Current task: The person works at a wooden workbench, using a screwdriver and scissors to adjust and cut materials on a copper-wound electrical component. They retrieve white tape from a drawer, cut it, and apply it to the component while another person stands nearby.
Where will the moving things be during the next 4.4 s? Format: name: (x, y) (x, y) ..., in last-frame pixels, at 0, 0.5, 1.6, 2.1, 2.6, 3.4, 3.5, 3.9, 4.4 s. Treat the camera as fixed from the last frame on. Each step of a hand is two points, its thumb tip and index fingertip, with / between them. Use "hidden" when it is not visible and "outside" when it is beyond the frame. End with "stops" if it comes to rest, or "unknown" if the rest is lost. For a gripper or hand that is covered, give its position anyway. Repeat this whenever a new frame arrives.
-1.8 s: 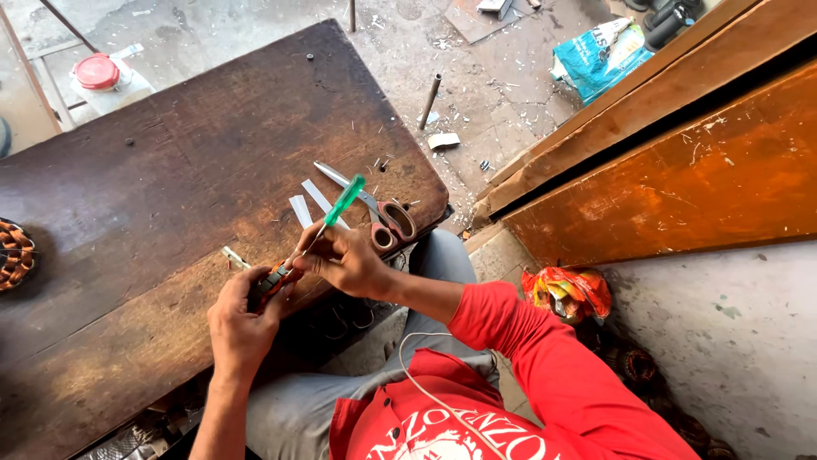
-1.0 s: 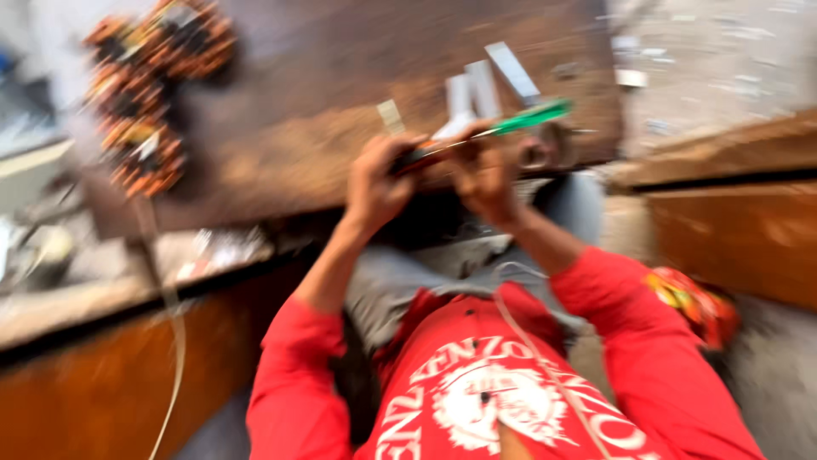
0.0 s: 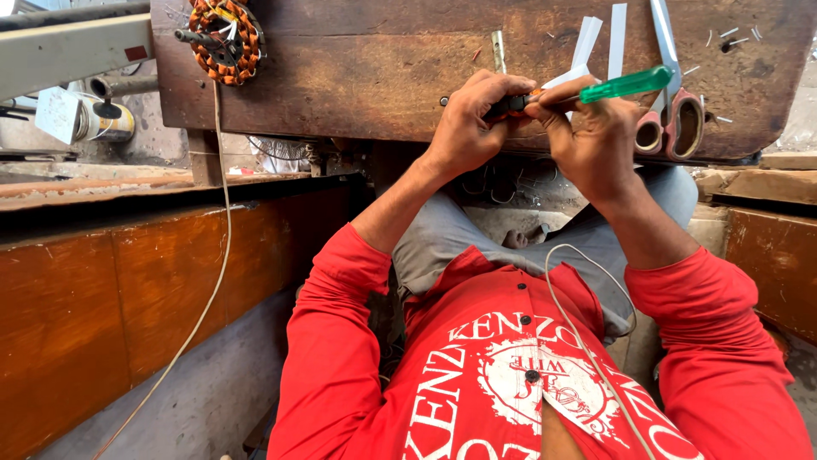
green-handled screwdriver: (594, 92) (681, 106) (598, 175) (657, 22) stops
scissors with reddish-brown handles: (671, 84) (671, 84) (671, 84) (671, 84) (671, 84) (671, 84) (671, 84) (679, 102) (594, 172)
copper-wound stator with shaft: (511, 106) (523, 107) (521, 106) (517, 105) (489, 67) stops
short white insulation strip: (566, 79) (566, 79) (566, 79) (566, 79) (566, 78) (598, 63) (575, 108) (591, 103) (611, 96)
left hand: (513, 118)/(527, 85) (518, 125)/(528, 86) (507, 120)/(522, 93) (508, 119)/(518, 89) (485, 59)/(481, 25) (543, 128)/(539, 105) (551, 126)/(547, 99) (561, 110)/(561, 93) (572, 100)/(577, 82)
right hand: (533, 105)/(550, 100) (569, 106)/(590, 101) (534, 131)/(544, 129) (622, 78)/(639, 60) (568, 81)/(564, 61) (609, 70)/(604, 60) (603, 98)/(596, 88) (647, 149)/(694, 107) (570, 223)/(580, 168)

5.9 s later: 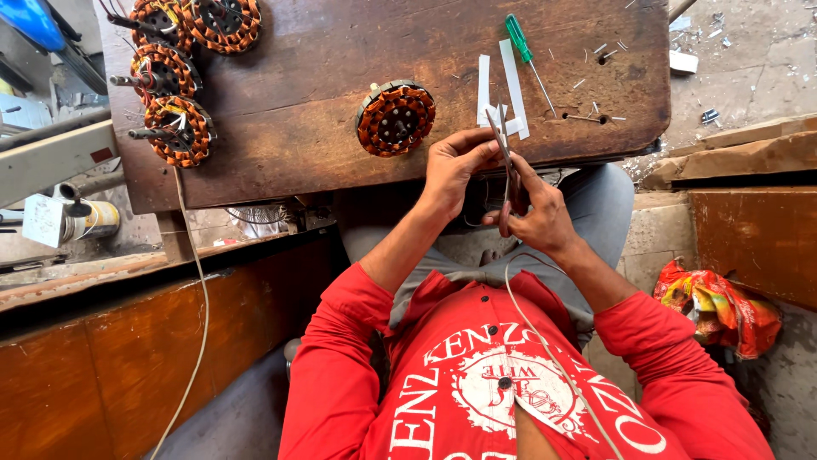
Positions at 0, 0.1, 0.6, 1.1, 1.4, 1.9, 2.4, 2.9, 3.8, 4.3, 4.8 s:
scissors with reddish-brown handles: (508, 169) (508, 169) (511, 174) (519, 176) (511, 172) (508, 169) (513, 166) (595, 97) stops
short white insulation strip: (497, 134) (497, 135) (493, 136) (488, 138) (492, 138) (493, 144) (500, 139) (495, 190) (486, 198) (479, 187) (473, 191)
left hand: (491, 143)/(496, 132) (492, 143)/(495, 130) (490, 147)/(495, 135) (485, 148)/(489, 132) (484, 147)/(489, 132) (483, 146)/(487, 132) (489, 142)/(492, 129) (470, 192)/(474, 179) (468, 202)/(468, 188) (464, 193)/(461, 173) (464, 188)/(459, 170)
right hand: (498, 210)/(513, 150) (505, 207)/(513, 154) (491, 228)/(513, 156) (515, 212)/(518, 161) (487, 224)/(518, 156) (485, 218)/(514, 150) (504, 205)/(524, 148) (502, 184)/(502, 169) (485, 199)/(480, 192) (481, 191)/(476, 180) (478, 195)/(473, 178)

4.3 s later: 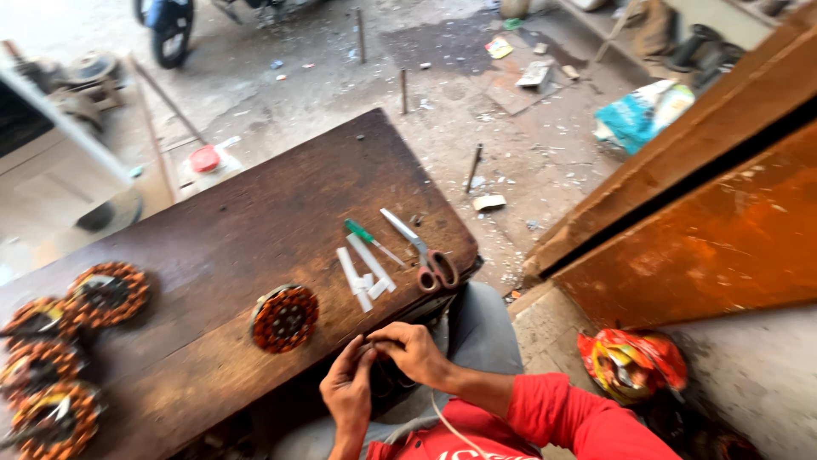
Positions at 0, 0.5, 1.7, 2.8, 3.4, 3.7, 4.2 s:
copper-wound stator with shaft: (283, 318) (283, 318) (302, 319) (286, 330) (306, 328) stops
short white insulation strip: (369, 341) (365, 343) (327, 310) (316, 313) hidden hidden hidden
left hand: (370, 354)/(361, 339) (366, 349)/(357, 337) (324, 322)/(312, 301) (320, 318)/(310, 302) (337, 337)/(323, 316) (340, 340)/(320, 324) (328, 334)/(304, 310)
right hand: (378, 345)/(372, 338) (375, 349)/(366, 338) (339, 312)/(328, 312) (328, 314)/(315, 315) (345, 324)/(329, 303) (342, 331)/(328, 313) (334, 324)/(325, 304)

